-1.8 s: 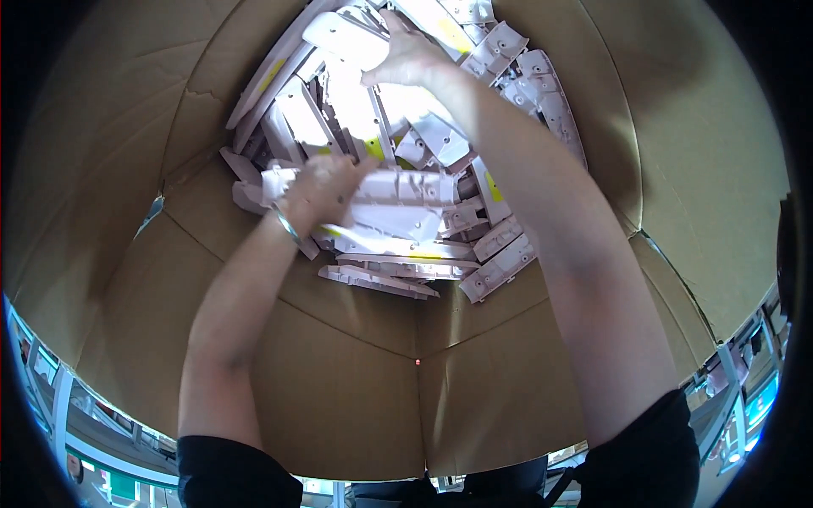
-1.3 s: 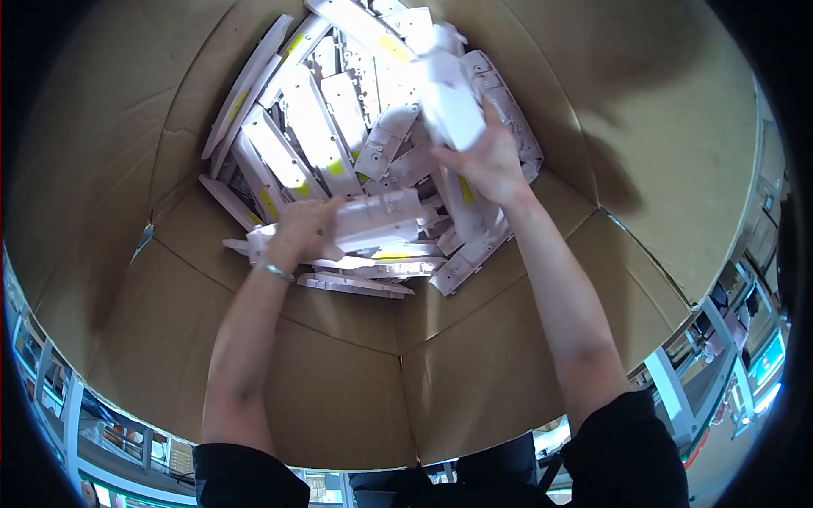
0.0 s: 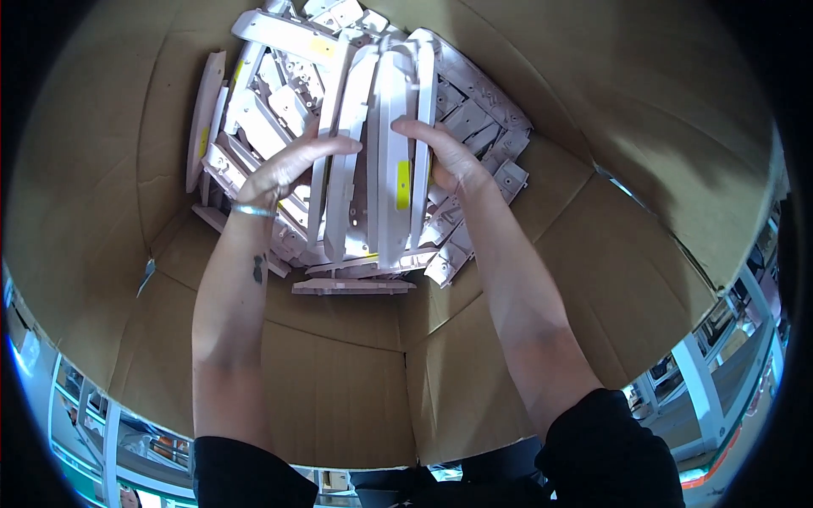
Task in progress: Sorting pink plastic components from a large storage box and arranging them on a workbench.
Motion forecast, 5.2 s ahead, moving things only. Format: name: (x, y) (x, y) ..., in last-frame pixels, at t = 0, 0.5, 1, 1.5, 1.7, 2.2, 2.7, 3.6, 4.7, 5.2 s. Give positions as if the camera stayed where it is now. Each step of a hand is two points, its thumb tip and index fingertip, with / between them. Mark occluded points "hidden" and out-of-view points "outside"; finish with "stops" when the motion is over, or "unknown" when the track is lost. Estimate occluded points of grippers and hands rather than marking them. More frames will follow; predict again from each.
bundle of pink plastic parts: (376, 150) outside outside (671, 482) (672, 463) (670, 429) (673, 447) hidden hidden hidden
bundle of pink plastic parts: hidden hidden hidden hidden hidden hidden hidden (359, 447) (382, 263) (372, 264)
left hand: (321, 148)/(344, 130) outside/(344, 479) outside (675, 487)/(676, 473) (676, 468)/(675, 455) (669, 438)/(689, 423) (671, 488)/(685, 474) (387, 483)/(368, 464) (387, 263)/(397, 232) (375, 262)/(383, 234)
right hand: (399, 126)/(389, 126) outside/(464, 452) outside (668, 492)/(674, 475) (672, 475)/(675, 458) (676, 431)/(667, 428) (675, 453)/(674, 456) (548, 475)/(561, 447) (493, 215)/(445, 188) (511, 214)/(451, 195)

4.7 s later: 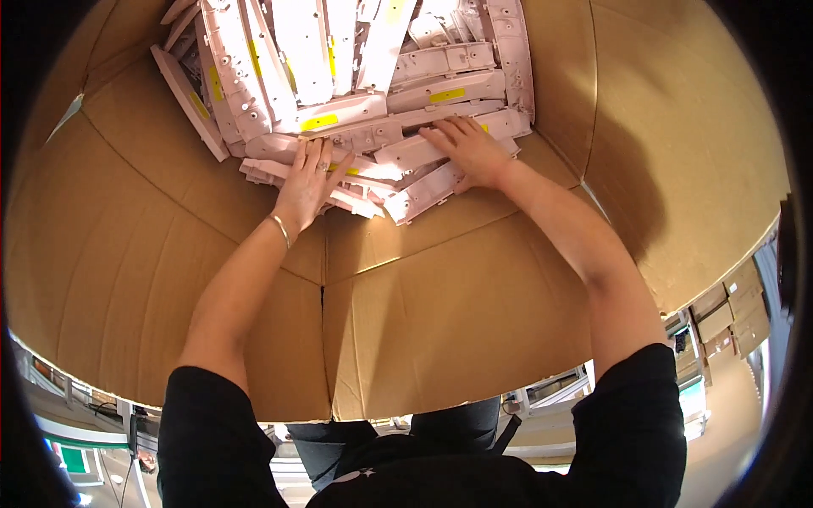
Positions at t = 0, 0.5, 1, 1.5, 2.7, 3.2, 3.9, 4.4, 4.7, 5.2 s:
bundle of pink plastic parts: (324, 180) (313, 178) (300, 188) (192, 71) (239, 59) (236, 70) (240, 485) outside outside (558, 481)
left hand: (326, 182)/(351, 153) (315, 177)/(336, 150) (293, 192)/(313, 157) (199, 82)/(202, 72) (200, 62)/(226, 51) (199, 65)/(220, 55) (239, 480)/(192, 341) outside outside (573, 488)/(570, 483)
right hand: (457, 175)/(425, 130) (472, 181)/(426, 139) (492, 192)/(439, 140) (318, 36)/outside (225, 51)/(291, 6) (218, 56)/(276, 15) outside/(579, 427) outside outside (563, 493)/(567, 476)

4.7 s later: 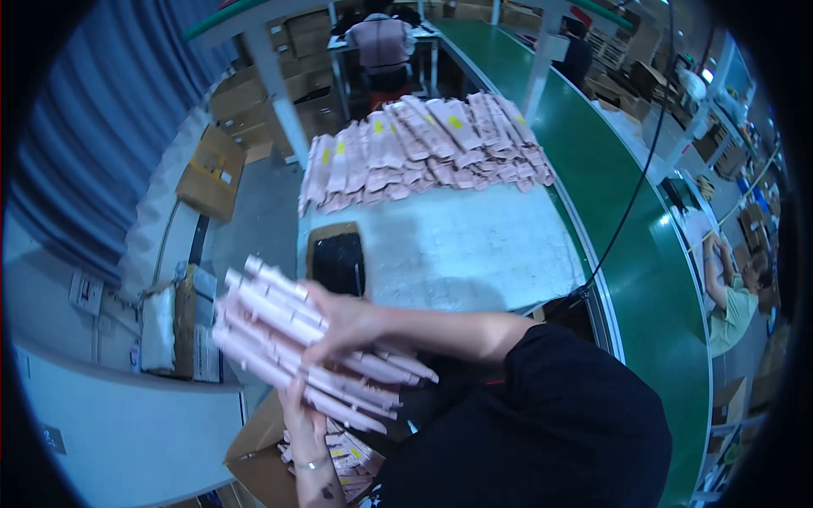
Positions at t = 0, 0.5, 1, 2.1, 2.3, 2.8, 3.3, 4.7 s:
bundle of pink plastic parts: (311, 345) (475, 92) (466, 117) (448, 127) (440, 124) (441, 127) (429, 121) hidden
left hand: (290, 375)/(295, 354) (452, 58)/(458, 65) (473, 94)/(449, 104) (438, 98)/(428, 109) (428, 103)/(431, 118) (433, 97)/(402, 100) (394, 120)/(385, 116) (374, 448)/(366, 456)
right hand: (309, 364)/(293, 293) (474, 58)/(471, 63) (477, 95)/(479, 111) (463, 111)/(465, 108) (443, 108)/(449, 92) (446, 113)/(456, 93) (463, 132)/(460, 109) (394, 427)/(399, 421)

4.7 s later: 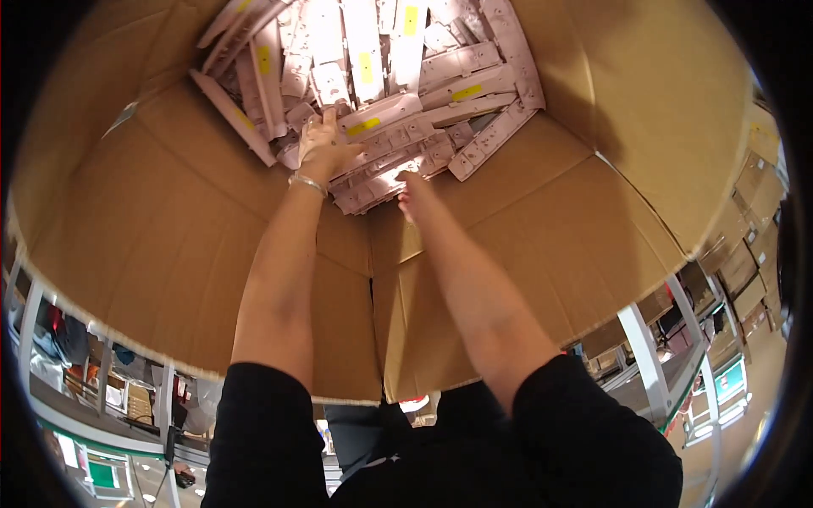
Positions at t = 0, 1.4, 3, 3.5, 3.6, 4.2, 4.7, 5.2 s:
bundle of pink plastic parts: (381, 165) (388, 150) (478, 145) (399, 153) (396, 151) (357, 133) (347, 137) (391, 158)
left hand: (360, 148)/(334, 112) (386, 160)/(387, 139) (486, 161)/(460, 116) (394, 180)/(392, 163) (395, 174)/(393, 158) (372, 165)/(365, 138) (355, 162)/(349, 138) (390, 179)/(393, 160)
right hand: (394, 180)/(399, 181) (389, 154)/(391, 146) (487, 141)/(475, 138) (395, 168)/(408, 143) (395, 164)/(409, 139) (370, 146)/(374, 113) (356, 149)/(354, 124) (404, 166)/(397, 124)

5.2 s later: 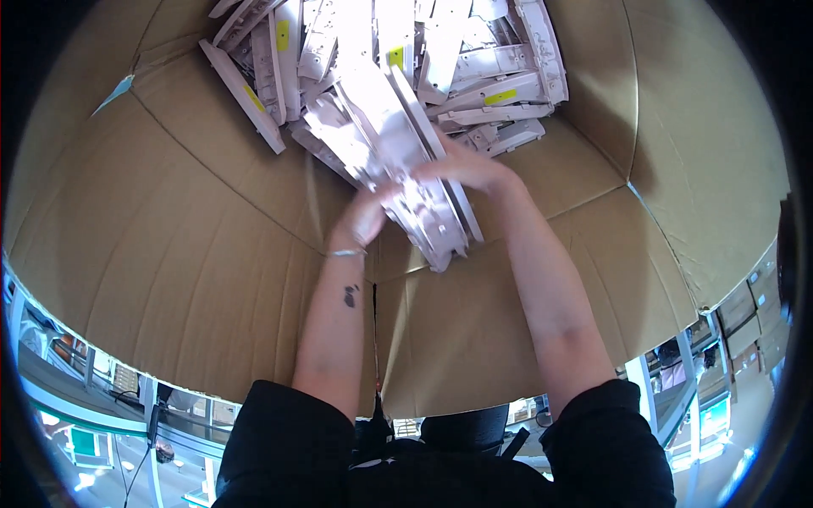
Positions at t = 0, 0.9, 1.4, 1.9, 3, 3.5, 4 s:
bundle of pink plastic parts: (396, 163) hidden outside (649, 496) (654, 477) (654, 474) outside
left hand: (393, 186)/(399, 164) outside/(639, 432) outside/(661, 501) (672, 458)/(669, 448) (689, 428)/(694, 400) (686, 426)/(680, 408) (703, 428)/(706, 402)
right hand: (410, 174)/(407, 125) outside/(730, 387) outside/(661, 494) (664, 470)/(664, 447) (658, 444)/(658, 441) (662, 440)/(662, 436) outside

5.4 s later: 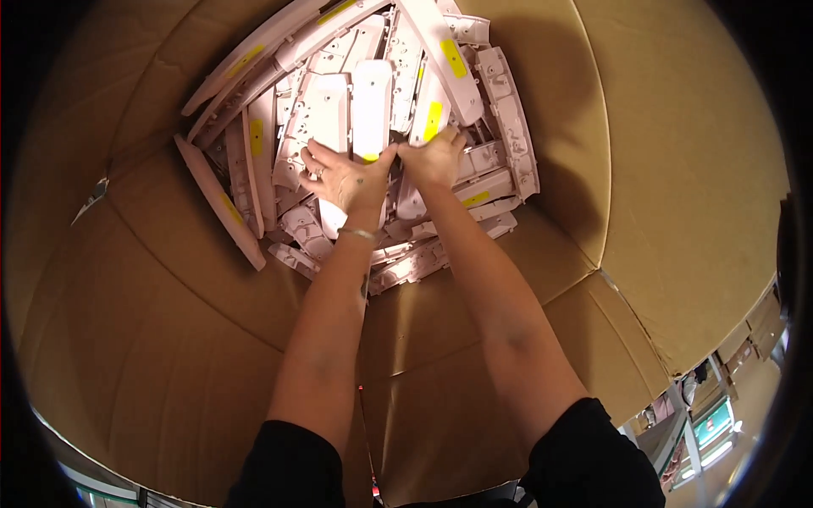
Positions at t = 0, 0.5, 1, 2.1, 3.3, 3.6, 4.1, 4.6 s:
bundle of pink plastic parts: (375, 133) (315, 143) (372, 111) (435, 205) (452, 211) (443, 238) (486, 494) outside
left hand: (393, 149)/(306, 142) (338, 165)/(283, 141) (361, 111)/(321, 85) (431, 207)/(432, 156) (471, 209)/(454, 178) (450, 233)/(440, 216) outside/(421, 451) outside
right hand: (408, 148)/(450, 134) (430, 114)/(459, 86) (386, 114)/(402, 106) (448, 209)/(430, 198) (461, 227)/(443, 214) (459, 254)/(438, 237) outside/(525, 420) outside

